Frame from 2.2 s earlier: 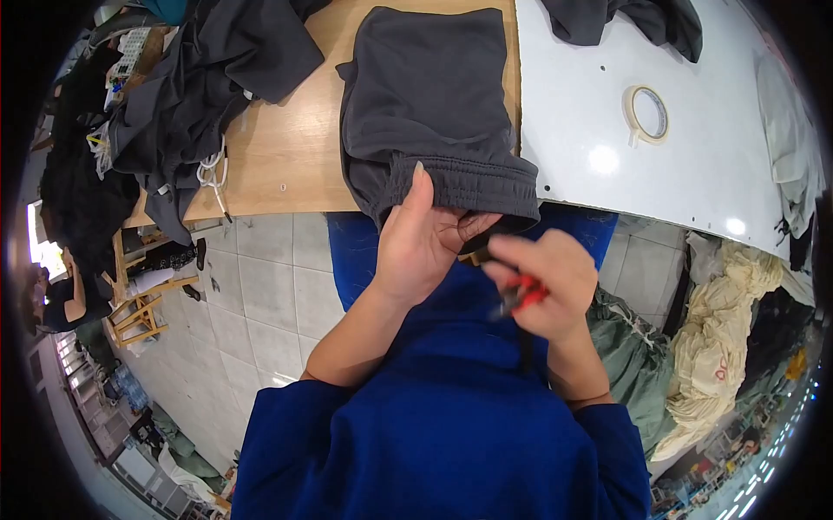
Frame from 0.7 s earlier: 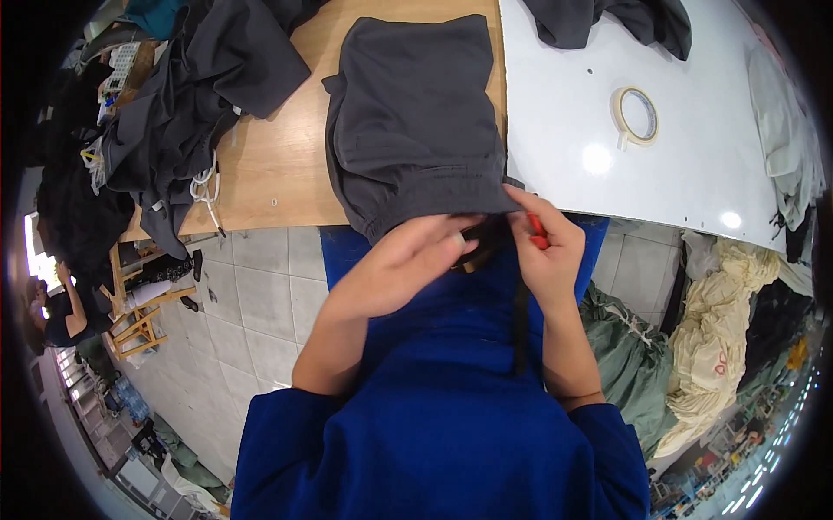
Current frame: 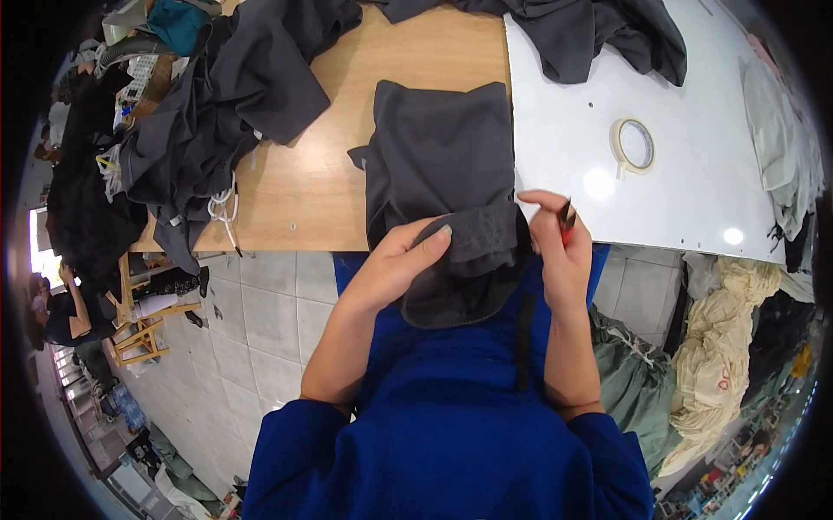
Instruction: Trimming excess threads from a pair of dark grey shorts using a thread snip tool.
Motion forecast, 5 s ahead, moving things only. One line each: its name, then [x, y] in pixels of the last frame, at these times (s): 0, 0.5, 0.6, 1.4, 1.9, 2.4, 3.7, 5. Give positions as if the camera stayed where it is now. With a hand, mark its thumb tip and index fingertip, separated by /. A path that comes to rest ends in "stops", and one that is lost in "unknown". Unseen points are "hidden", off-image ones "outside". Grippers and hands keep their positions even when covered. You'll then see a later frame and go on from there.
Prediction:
red thread snips: [566, 224] [550, 287] [552, 317] [536, 265] [532, 266] [562, 272] [535, 266] [536, 262]
left hand: [448, 231]/[467, 229] [459, 229]/[474, 231] [444, 218]/[466, 217] [451, 239]/[471, 242] [456, 240]/[479, 242] [462, 241]/[483, 239] [451, 226]/[474, 228] [460, 228]/[482, 233]
right hand: [525, 221]/[520, 206] [511, 247]/[521, 235] [507, 274]/[518, 263] [528, 273]/[540, 239] [527, 278]/[533, 246] [509, 296]/[545, 235] [524, 281]/[541, 248] [533, 276]/[545, 243]

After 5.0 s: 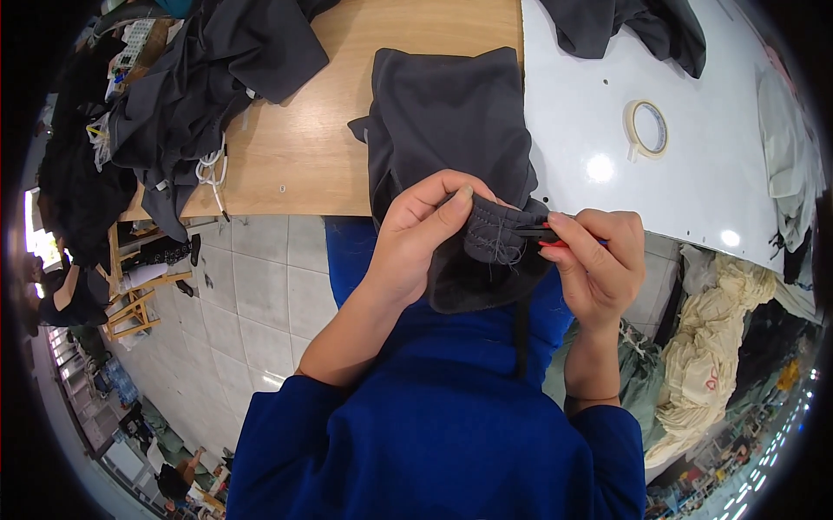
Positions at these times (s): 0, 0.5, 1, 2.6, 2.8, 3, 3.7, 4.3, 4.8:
red thread snips: [545, 237] [546, 283] [535, 290] [538, 244] [554, 252] [526, 291] [550, 245] [530, 243] [525, 331]
left hand: [465, 192]/[489, 200] [474, 204]/[498, 208] [458, 194]/[482, 199] [466, 204]/[474, 181] [468, 208]/[471, 183] [481, 221]/[481, 193] [460, 203]/[460, 171] [469, 208]/[468, 172] [470, 208]/[470, 173]
right hand: [541, 252]/[557, 216] [507, 244]/[526, 211] [487, 290]/[514, 238] [524, 259]/[544, 224] [522, 271]/[552, 222] [492, 268]/[514, 230] [529, 260]/[555, 219] [516, 264]/[539, 225] [482, 325]/[512, 257]

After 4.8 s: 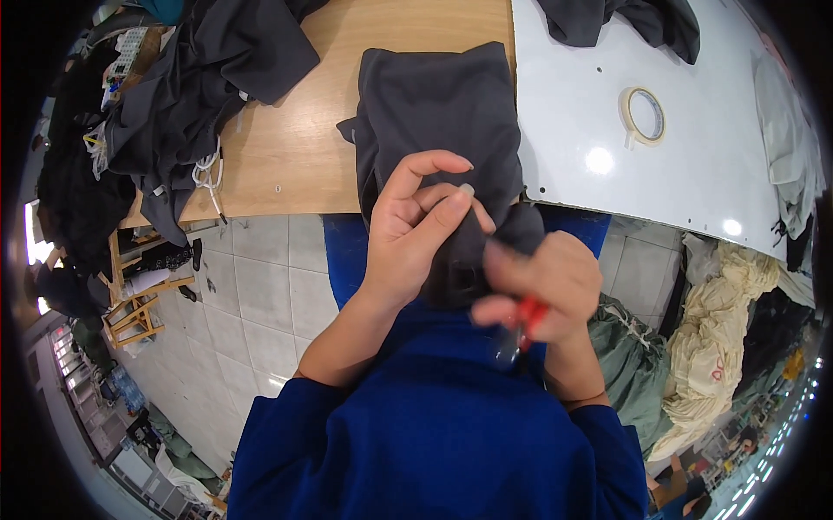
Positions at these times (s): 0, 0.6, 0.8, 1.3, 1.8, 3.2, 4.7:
dark grey shorts: [445, 140] [450, 138] [448, 144] [437, 159] [432, 155] [431, 155] [433, 163]
red thread snips: [523, 324] [506, 311] [532, 300] [562, 226] [524, 221] [519, 233] [513, 249]
left hand: [463, 200]/[462, 165] [443, 179]/[445, 155] [429, 176]/[430, 155] [454, 224]/[458, 219] [447, 193]/[458, 191] [452, 189]/[465, 186] [469, 208]/[477, 210]
right hand: [479, 318]/[506, 248] [467, 298]/[513, 290] [475, 285]/[505, 258] [517, 214]/[526, 198] [514, 235]/[527, 200] [513, 246]/[529, 216] [508, 270]/[518, 231]

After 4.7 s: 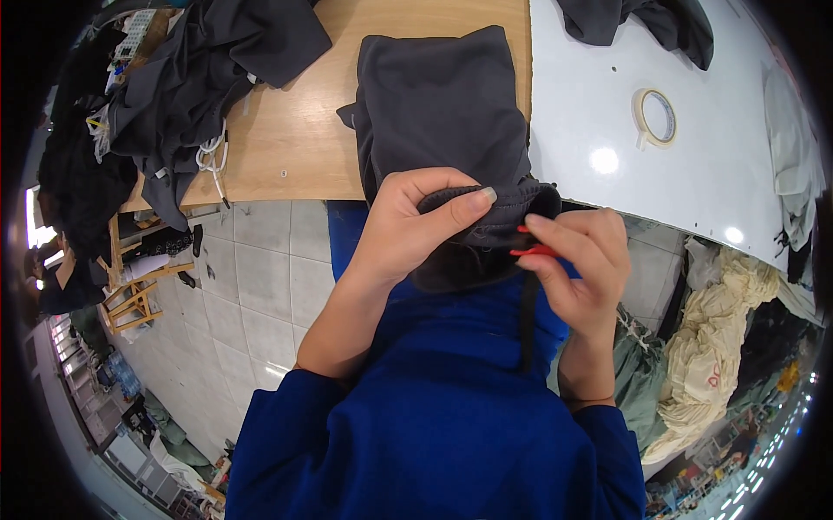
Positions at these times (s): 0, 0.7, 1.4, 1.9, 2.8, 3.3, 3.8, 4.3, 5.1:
red thread snips: [526, 242] [514, 255] [526, 237] [525, 234] [496, 288] [535, 336] [534, 252] [517, 254] [517, 348]
right hand: [520, 263]/[532, 224] [514, 268]/[524, 231] [525, 260]/[537, 219] [525, 256]/[536, 220] [485, 261]/[493, 217] [505, 316]/[506, 292] [522, 272]/[541, 227] [513, 275]/[524, 236] [491, 323]/[494, 299]

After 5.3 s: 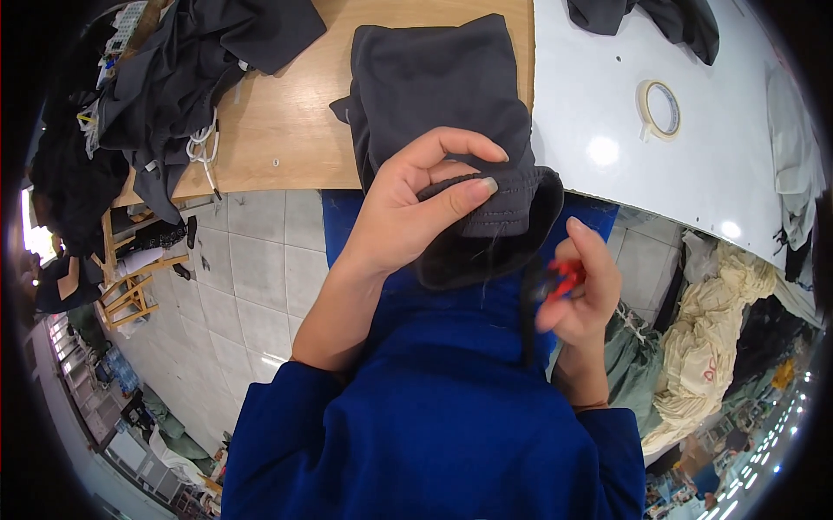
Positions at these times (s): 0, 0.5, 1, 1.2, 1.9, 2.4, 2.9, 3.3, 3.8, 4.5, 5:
dark grey shorts: [448, 120] [449, 117] [452, 120] [450, 117] [447, 114] [452, 125] [457, 135] [460, 139] [460, 138] [460, 141] [459, 144]
red thread snips: [560, 281] [542, 245] [532, 251] [555, 254] [585, 219] [558, 185] [561, 188] [559, 185] [566, 201] [569, 201] [582, 209]
left hand: [490, 189]/[496, 152] [495, 200]/[500, 147] [498, 205]/[500, 146] [498, 199]/[497, 142] [478, 170]/[420, 89] [494, 194]/[391, 100] [497, 197]/[400, 113] [498, 203]/[405, 114] [492, 204]/[409, 105] [493, 203]/[404, 109] [479, 187]/[420, 95]
right hand: [516, 307]/[540, 245] [526, 266]/[550, 224] [525, 274]/[542, 236] [522, 277]/[554, 217] [583, 227]/[594, 184] [546, 203]/[580, 161] [547, 207]/[582, 167] [546, 207]/[579, 170] [560, 221]/[587, 184] [559, 221]/[589, 183] [567, 227]/[594, 192]

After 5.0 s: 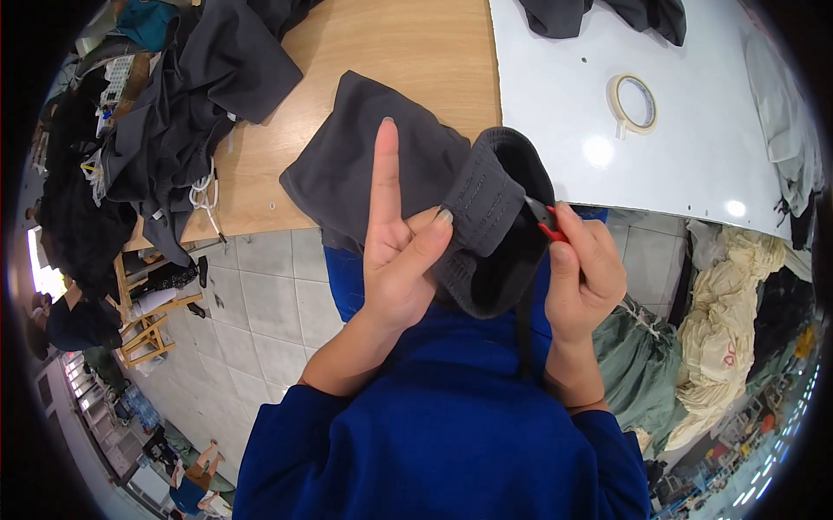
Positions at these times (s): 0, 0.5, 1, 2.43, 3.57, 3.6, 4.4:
dark grey shorts: [423, 179] [425, 169] [402, 191] [394, 207] [410, 217] stops
red thread snips: [549, 222] [513, 328] [519, 220] [573, 206] [509, 246] [509, 249] [490, 248]
left hand: [443, 218]/[385, 137] [443, 198]/[392, 115] [374, 172]/[370, 122] [370, 176]/[373, 135] [437, 230]/[408, 144] [441, 239]/[411, 144] [424, 229]/[420, 148]
right hand: [538, 241]/[558, 204] [482, 356]/[504, 316] [484, 211]/[479, 197] [520, 194]/[532, 151] [457, 230]/[461, 225] [459, 230]/[465, 226] [471, 262]/[474, 226]

